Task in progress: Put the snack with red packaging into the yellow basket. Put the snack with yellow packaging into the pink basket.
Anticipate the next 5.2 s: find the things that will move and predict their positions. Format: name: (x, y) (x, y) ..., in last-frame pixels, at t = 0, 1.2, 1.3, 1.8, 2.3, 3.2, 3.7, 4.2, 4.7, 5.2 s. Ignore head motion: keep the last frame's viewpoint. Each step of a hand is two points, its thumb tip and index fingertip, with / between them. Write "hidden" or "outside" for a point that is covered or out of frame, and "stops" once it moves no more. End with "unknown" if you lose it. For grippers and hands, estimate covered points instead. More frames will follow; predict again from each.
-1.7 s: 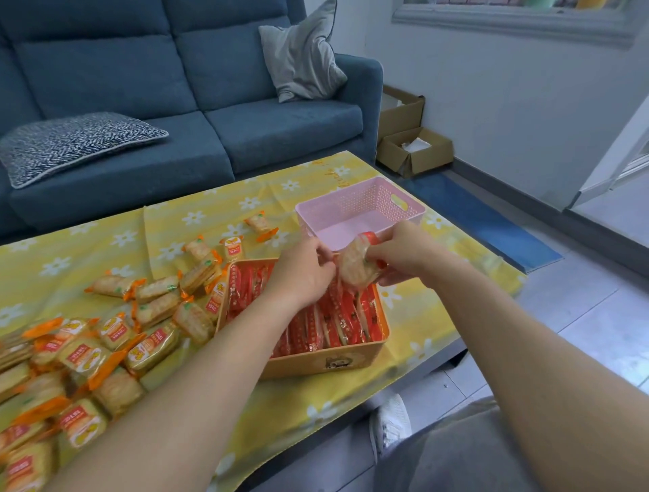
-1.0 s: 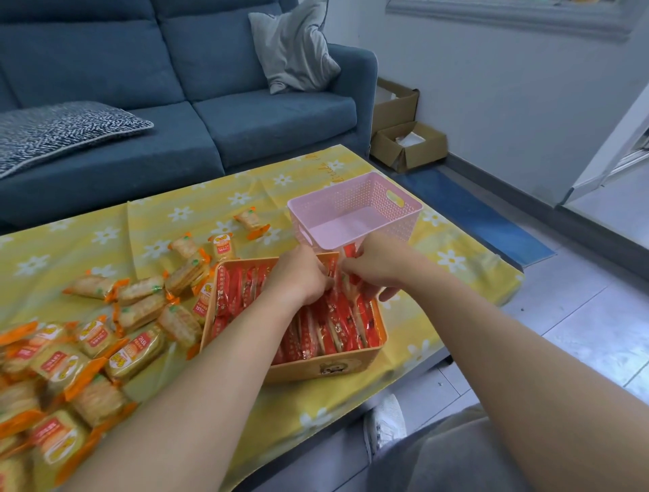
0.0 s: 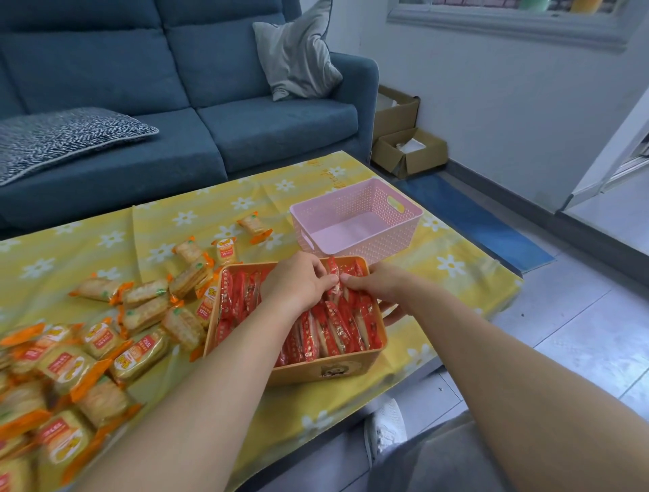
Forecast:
yellow plastic basket: (298, 323) (197, 242) (194, 217) (302, 184) (318, 209) stops
pink plastic basket: (356, 222) (363, 225) (359, 221) (347, 257) (360, 261) (327, 283) stops
bunch of yellow-wrapped snacks: (148, 345) (148, 345) (148, 345) (148, 345) (148, 345) (135, 345) (102, 380) (89, 408) (37, 431) (220, 254)
left hand: (337, 271)/(324, 281) (119, 236)/(120, 251) (125, 221)/(128, 234) (261, 186)/(262, 198) (247, 234)/(244, 246) (143, 370)/(131, 342) (115, 386)/(75, 383) (99, 401)/(71, 409) (75, 387)/(77, 392) (250, 236)/(231, 236)
right hand: (337, 276)/(353, 293) (312, 232)/(315, 217) (305, 242)/(318, 234) (311, 302)/(316, 299) (270, 255)/(278, 259) (176, 316)/(192, 294) (152, 353)/(175, 332) (137, 379)/(164, 335) (89, 383)/(90, 390) (256, 233)/(255, 225)

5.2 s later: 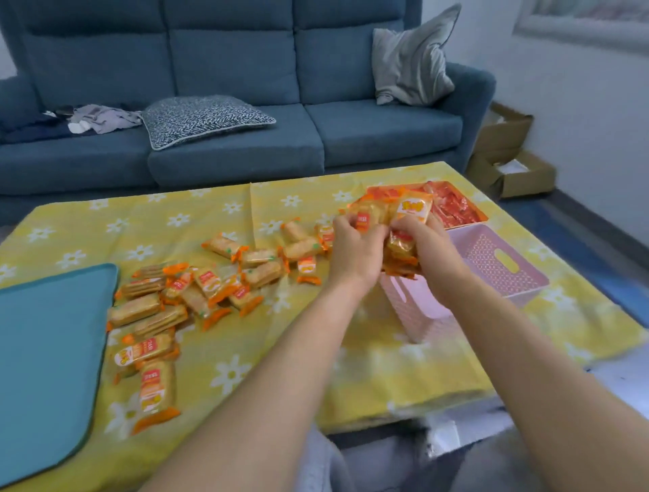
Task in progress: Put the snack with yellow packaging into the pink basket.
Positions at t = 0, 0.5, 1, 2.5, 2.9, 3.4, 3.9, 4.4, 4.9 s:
bunch of yellow-wrapped snacks: (390, 231) (453, 281) (416, 297) (424, 284) (422, 280) (420, 284) (425, 287) (423, 287) (417, 277)
left hand: (382, 224)/(362, 221) (415, 300)/(409, 248) (375, 302)/(378, 265) (369, 272)/(357, 249) (376, 279)/(362, 240) (358, 272)/(365, 252) (368, 265)/(381, 237) (364, 273)/(380, 255) (391, 274)/(391, 243)
right hand: (391, 223)/(390, 215) (478, 277)/(493, 286) (391, 298)/(407, 286) (383, 296)/(387, 289) (399, 276)/(384, 262) (380, 286)/(383, 280) (391, 282)/(373, 265) (415, 294)/(415, 286) (408, 275)/(391, 261)

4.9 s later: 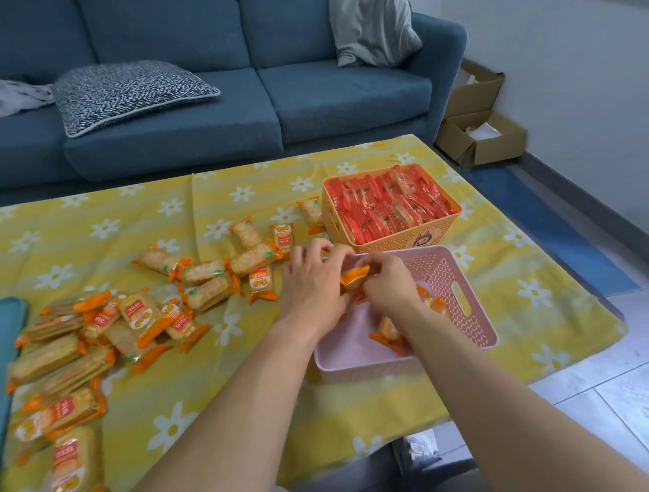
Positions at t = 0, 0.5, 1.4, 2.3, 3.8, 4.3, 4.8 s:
bunch of yellow-wrapped snacks: (380, 304) (386, 310) (379, 306) (380, 291) (369, 286) (357, 278) (364, 281)
left hand: (353, 290)/(351, 253) (353, 282)/(372, 252) (330, 284)/(336, 264) (368, 289)/(367, 271) (378, 289)/(377, 266) (385, 274)/(369, 264) (360, 260)/(358, 259)
right hand: (373, 287)/(353, 273) (391, 314)/(379, 284) (367, 277)/(371, 294) (412, 283)/(403, 263) (423, 283)/(413, 281) (402, 290)/(397, 290) (404, 271)/(412, 284)

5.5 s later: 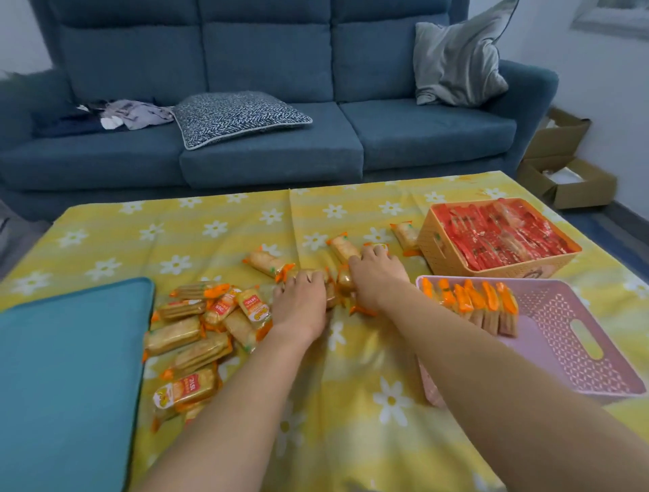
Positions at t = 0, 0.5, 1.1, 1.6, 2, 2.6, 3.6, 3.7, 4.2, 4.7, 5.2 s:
bunch of yellow-wrapped snacks: (342, 279) (342, 271) (364, 245) (468, 223) (531, 354) (504, 351) (530, 355) (531, 355) (534, 348) stops
left hand: (322, 307)/(317, 282) (325, 282)/(317, 261) (359, 230)/(358, 234) (477, 208)/(476, 215) (545, 320)/(488, 268) (494, 320)/(506, 314) (525, 316)/(551, 298) (528, 318)/(544, 295) (538, 316)/(535, 299) (537, 316)/(532, 300) (527, 319)/(558, 295)
right hand: (358, 287)/(356, 261) (348, 290)/(361, 282) (355, 236)/(358, 240) (470, 210)/(469, 214) (575, 319)/(590, 304) (515, 343)/(544, 353) (555, 323)/(533, 316) (550, 324)/(547, 329) (554, 320)/(583, 293) (566, 280)/(575, 268) (565, 320)/(564, 325)

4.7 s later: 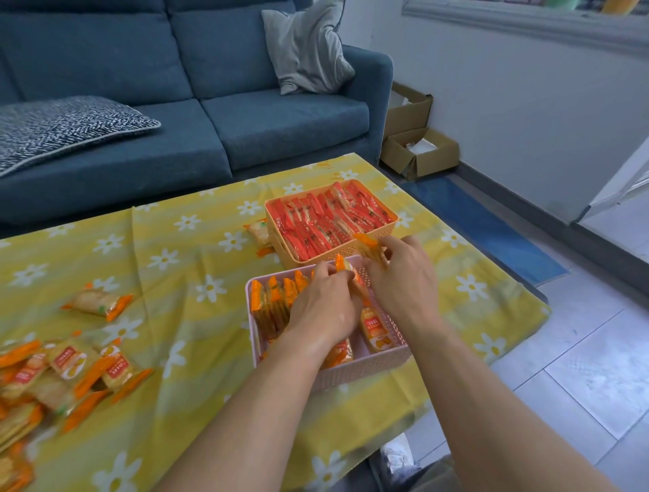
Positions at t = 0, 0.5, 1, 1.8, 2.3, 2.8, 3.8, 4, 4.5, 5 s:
bunch of yellow-wrapped snacks: (355, 323) (357, 322) (353, 326) (322, 333) (308, 330) (306, 338) (311, 333) (300, 332) (306, 334) (311, 331)
left hand: (352, 292)/(353, 277) (346, 297)/(369, 267) (339, 300)/(363, 271) (297, 324)/(295, 314) (285, 331)/(267, 294) (271, 327)/(265, 316) (277, 342)/(281, 311) (290, 347)/(282, 312) (286, 333)/(291, 317) (299, 337)/(288, 319)
right hand: (365, 255)/(375, 241) (377, 288)/(376, 294) (360, 328)/(382, 297) (329, 316)/(342, 305) (321, 305)/(325, 303) (286, 331)/(311, 308) (321, 339)/(342, 331) (304, 342)/(309, 331) (333, 331)/(345, 328) (339, 356)/(338, 323)

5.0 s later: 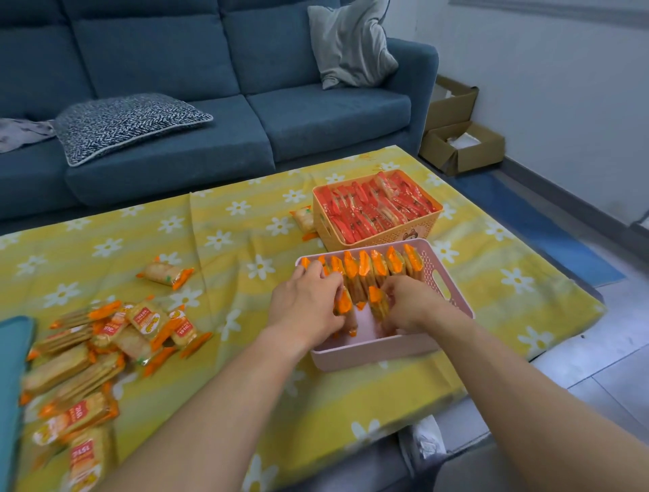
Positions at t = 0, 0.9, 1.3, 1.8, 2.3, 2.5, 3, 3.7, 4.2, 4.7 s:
bunch of yellow-wrapped snacks: (355, 309) (342, 307) stops
yellow-wrapped snack packet: (305, 221) (305, 221) (305, 221) (302, 232) (104, 302) hidden hidden hidden hidden hidden
bunch of yellow-wrapped snacks: (117, 361) (117, 361) (117, 361) (117, 361) (117, 361) (123, 360) (118, 354) (133, 373) (142, 322) (405, 261)
left hand: (346, 313)/(336, 295) (321, 283)/(322, 278) (270, 239)/(281, 226) (295, 226)/(295, 220) (137, 318)/(115, 309) (122, 367)/(105, 361) (105, 367)/(68, 359) (86, 359)/(85, 372) (107, 297)/(102, 299) (400, 226)/(375, 234)
right hand: (382, 334)/(381, 304) (379, 302)/(392, 308) (333, 213)/(323, 202) (326, 218)/(330, 212) (175, 320)/(175, 306) (159, 346)/(181, 303) (137, 358)/(154, 311) (111, 375)/(149, 330) (119, 301)/(145, 273) (430, 227)/(410, 233)

